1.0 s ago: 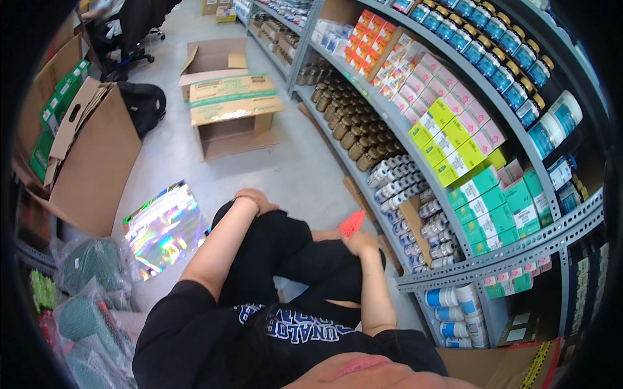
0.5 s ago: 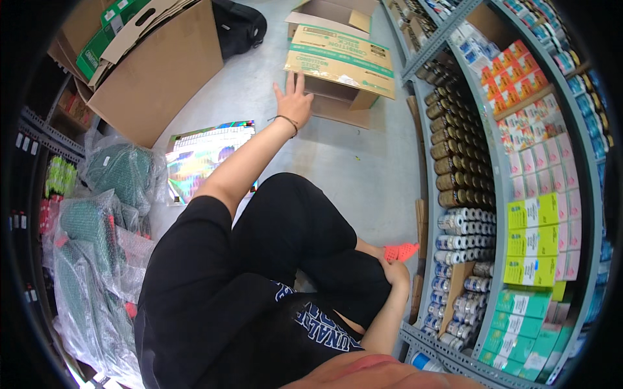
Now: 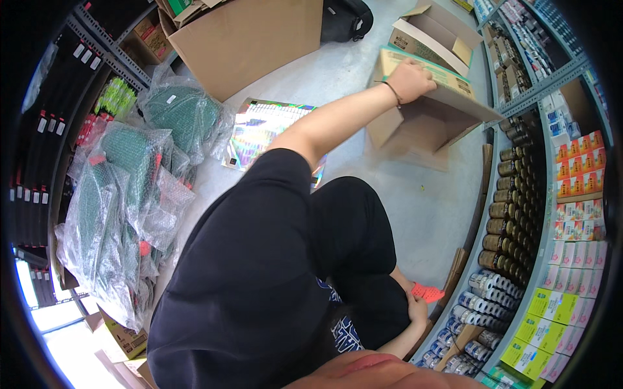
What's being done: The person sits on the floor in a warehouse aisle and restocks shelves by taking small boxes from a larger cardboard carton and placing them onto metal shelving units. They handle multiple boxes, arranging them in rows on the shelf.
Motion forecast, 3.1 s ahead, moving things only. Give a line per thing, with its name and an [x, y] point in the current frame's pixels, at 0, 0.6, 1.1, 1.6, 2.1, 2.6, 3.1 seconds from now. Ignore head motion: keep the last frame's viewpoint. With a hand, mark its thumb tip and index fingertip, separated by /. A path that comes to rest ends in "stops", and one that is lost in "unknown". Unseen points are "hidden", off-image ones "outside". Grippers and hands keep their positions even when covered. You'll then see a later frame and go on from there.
open cardboard carton with green stripes: [426, 105] [367, 57] stops
holographic sticker sheet: [273, 136] [273, 136] [273, 136] [298, 142] [329, 140] [437, 233] [422, 214]
left hand: [421, 84]/[425, 85] outside [258, 147]/[271, 110] [286, 137]/[295, 106] [312, 125]/[318, 104] [434, 223]/[455, 214] [425, 201]/[442, 183]
right hand: [407, 292]/[408, 299] [406, 291]/[407, 298] [405, 287]/[406, 291] [406, 290]/[408, 294] [409, 292]/[411, 296] [433, 286]/[456, 288] [434, 288]/[456, 289]

